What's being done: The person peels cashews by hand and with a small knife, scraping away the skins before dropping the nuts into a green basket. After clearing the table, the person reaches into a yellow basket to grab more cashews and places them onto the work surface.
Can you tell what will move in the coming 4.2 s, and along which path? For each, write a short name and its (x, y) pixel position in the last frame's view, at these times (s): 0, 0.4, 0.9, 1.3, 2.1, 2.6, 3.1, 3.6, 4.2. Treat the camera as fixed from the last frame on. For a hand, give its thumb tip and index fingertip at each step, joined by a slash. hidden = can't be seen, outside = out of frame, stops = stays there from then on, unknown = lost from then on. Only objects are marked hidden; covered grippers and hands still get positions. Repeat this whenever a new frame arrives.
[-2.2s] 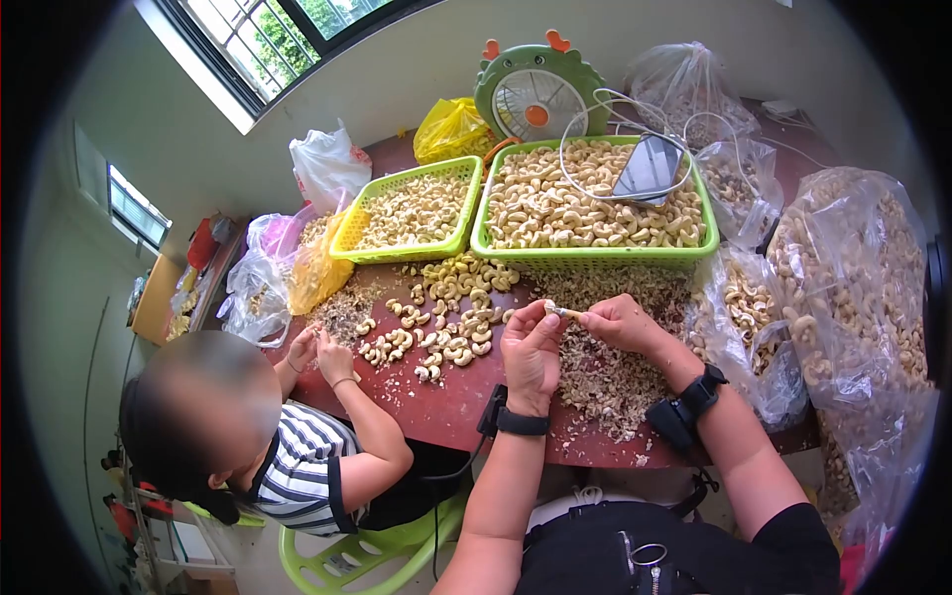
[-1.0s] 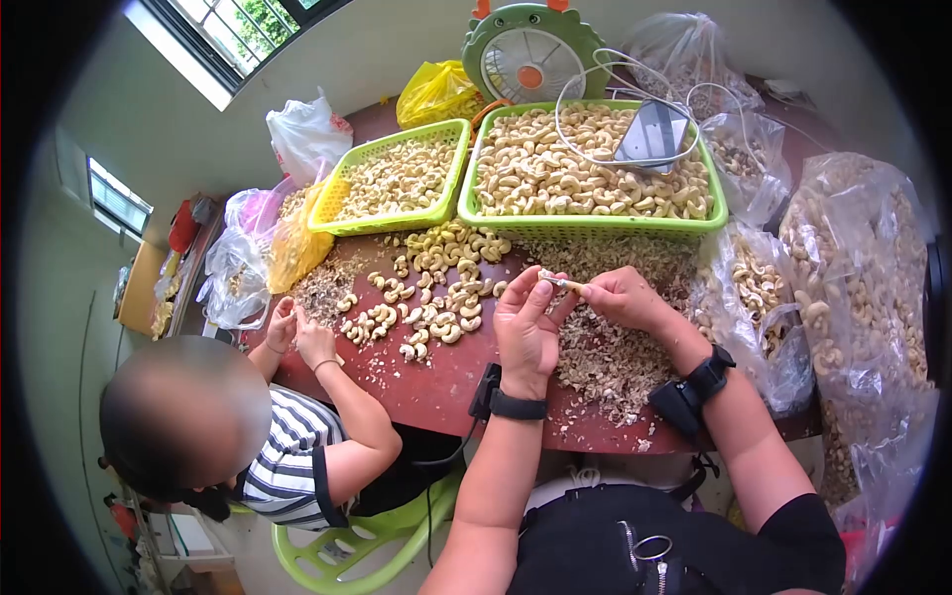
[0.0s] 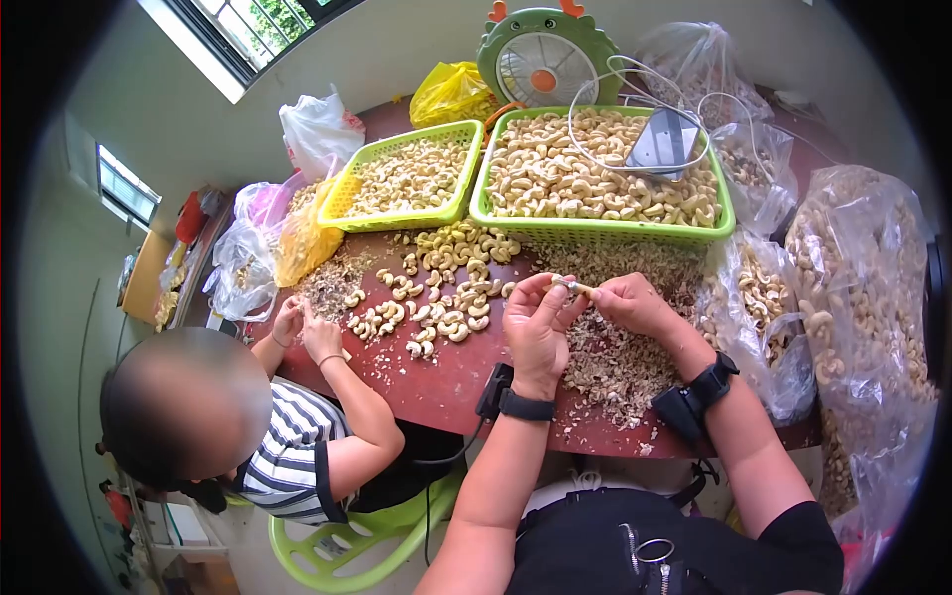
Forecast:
cashew nut: (558, 280) (557, 280) (558, 280) (554, 275) (554, 276) (560, 278) (565, 279) (543, 278) (444, 236)
left hand: (559, 289)/(550, 277) (556, 290)/(550, 278) (555, 289)/(550, 278) (549, 285)/(546, 274) (552, 288)/(547, 275) (558, 288)/(552, 274) (561, 288)/(561, 276) (541, 284)/(539, 275) (457, 252)/(438, 237)

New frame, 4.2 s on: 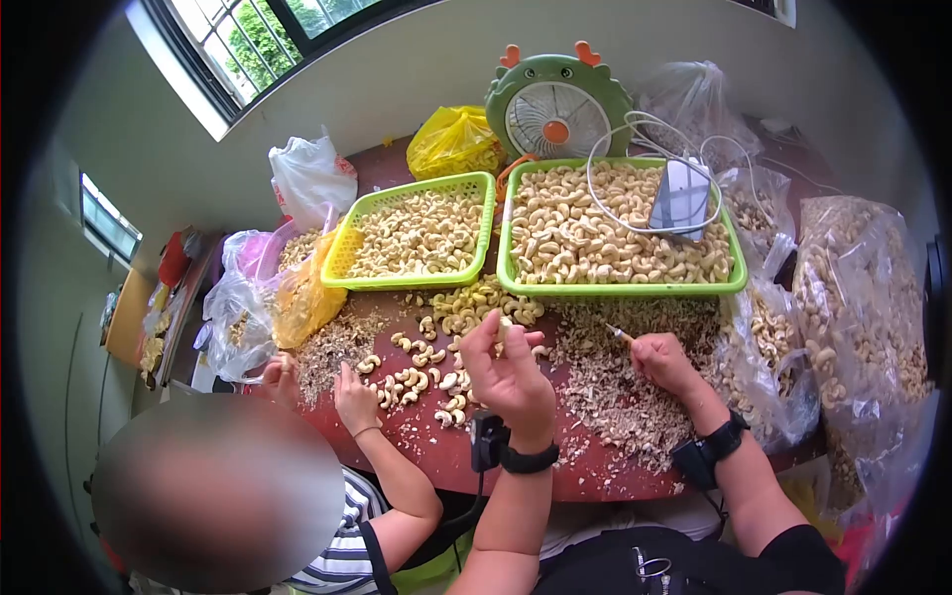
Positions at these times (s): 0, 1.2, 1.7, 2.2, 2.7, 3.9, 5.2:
small wooden-handled knife: (623, 336) (624, 348) (636, 332) (671, 322) (762, 319) hidden hidden
left hand: (519, 340)/(497, 323) (522, 408)/(506, 388) (403, 294)/(367, 288) (427, 347)/(443, 326) (486, 373)/(507, 403) (423, 43)/(444, 54) (575, 482)/(603, 465)
right hand: (633, 344)/(641, 372) (635, 357)/(647, 375) (646, 343)/(657, 363) (684, 333)/(694, 354) (773, 324)/(767, 355) unknown

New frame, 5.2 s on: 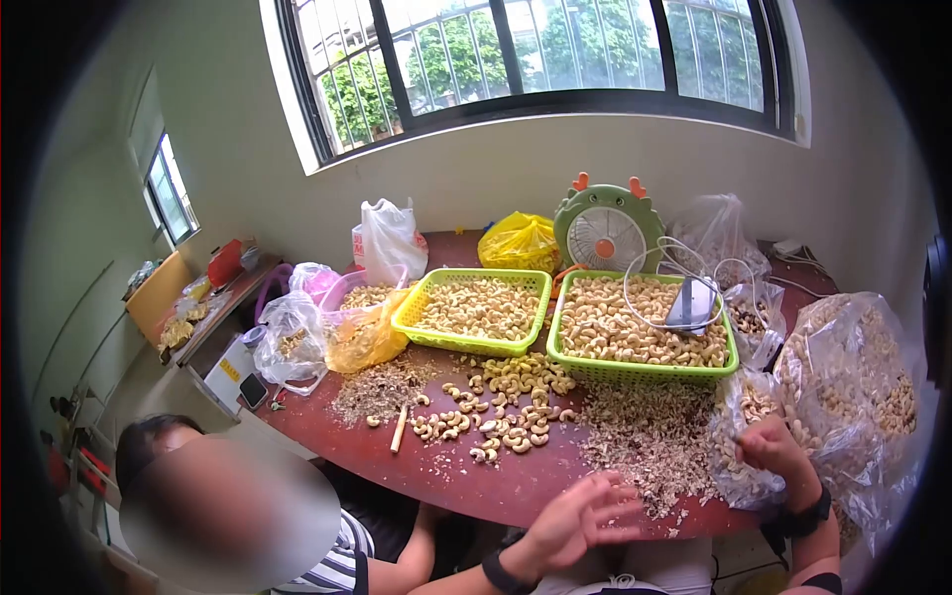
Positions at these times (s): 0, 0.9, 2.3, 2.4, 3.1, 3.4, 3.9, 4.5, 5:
small wooden-handled knife: hidden (695, 337) (817, 341) (816, 339) (749, 400) (739, 402) (759, 382) (764, 359) (807, 430)
left hand: (598, 472)/(618, 470) (580, 338)/(593, 337) (664, 357)/(649, 303) (699, 372)/(696, 314) (627, 396)/(613, 362) (581, 377)/(550, 348) (564, 384)/(532, 359) (582, 390)/(555, 362) (508, 379)/(497, 371)
right hand: (752, 428)/(748, 455) (706, 338)/(708, 368) (827, 350)/(815, 378) (824, 346)/(813, 375) (757, 408)/(753, 427) (735, 409)/(735, 430) (762, 388)/(754, 410) (765, 366)/(757, 390) (807, 438)/(795, 455)

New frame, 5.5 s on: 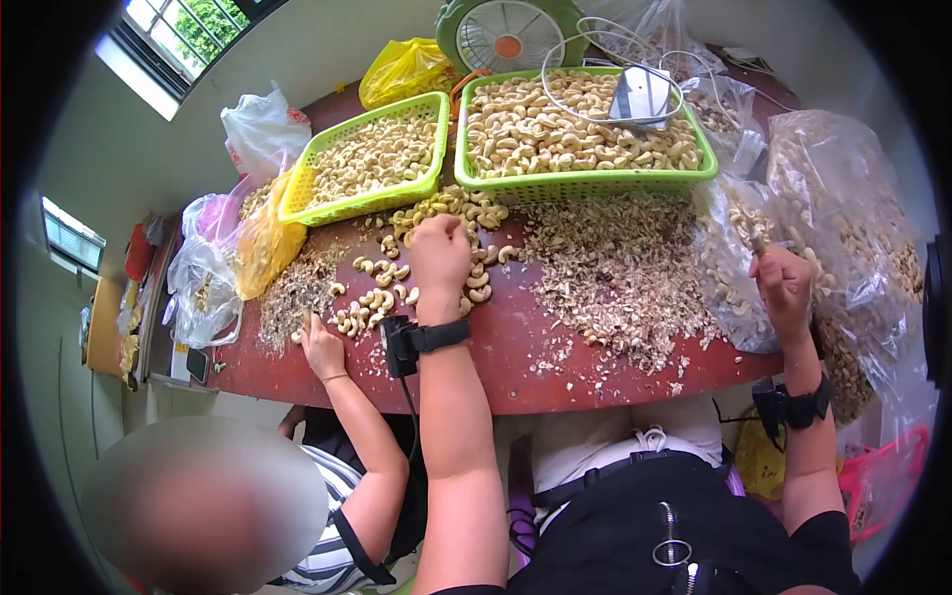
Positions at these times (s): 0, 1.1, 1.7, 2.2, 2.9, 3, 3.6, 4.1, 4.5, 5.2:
small wooden-handled knife: (759, 248) (585, 223) (586, 221) (563, 231) (570, 228) stops
cashew nut: hidden hidden (547, 206) (556, 212) (557, 212) (560, 211) (557, 215) (559, 221) (559, 217) (552, 221)
left hand: (456, 229)/(456, 226) (479, 233)/(480, 221) (549, 217)/(548, 189) (556, 231)/(555, 196) (561, 225)/(561, 202) (564, 225)/(562, 203) (564, 224)/(557, 210) (570, 227)/(557, 215) (568, 227)/(556, 208) (568, 227)/(550, 213)
right hand: (765, 255)/(757, 278) (595, 226)/(607, 242) (597, 227)/(610, 246) (580, 235)/(598, 256) (586, 231)/(597, 251) (588, 230)/(599, 252) (588, 233)/(602, 254) (591, 233)/(601, 254) (591, 235)/(605, 256) (583, 234)/(602, 253)

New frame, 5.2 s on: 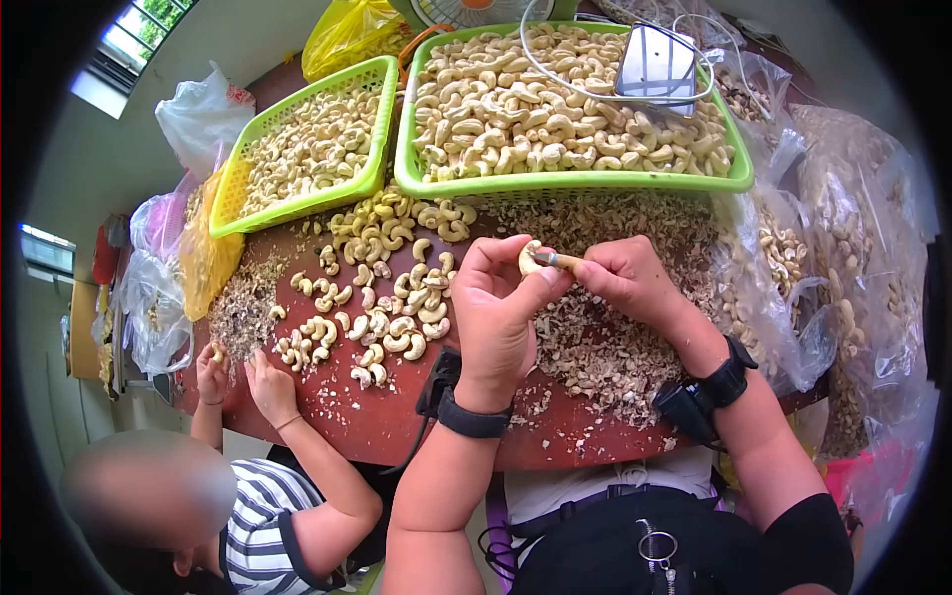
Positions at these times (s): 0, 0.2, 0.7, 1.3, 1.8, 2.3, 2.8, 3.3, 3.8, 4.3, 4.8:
small wooden-handled knife: (561, 260) (561, 257) (572, 255) (568, 258) (568, 252) (564, 251) (566, 245) (565, 249) (562, 247) (570, 243) (581, 238)
cashew nut: (528, 257) (529, 258) (542, 245) (536, 255) (537, 244) (540, 251) (531, 241) (536, 235) (529, 238) (527, 250) (531, 257)
left hand: (552, 269)/(527, 243) (552, 269)/(527, 241) (544, 264)/(533, 223) (540, 267)/(526, 249) (543, 259)/(526, 238) (544, 265)/(530, 239) (527, 258)/(518, 227) (535, 258)/(533, 228) (528, 255)/(527, 239) (537, 267)/(520, 220) (542, 277)/(525, 233)
right hand: (573, 269)/(597, 287) (574, 268)/(597, 286) (583, 268)/(597, 284) (577, 266)/(593, 280) (583, 262)/(595, 280) (581, 261)/(599, 282) (586, 256)/(604, 277) (582, 261)/(598, 279) (582, 259)/(595, 277) (586, 255)/(607, 279) (597, 242)/(617, 269)

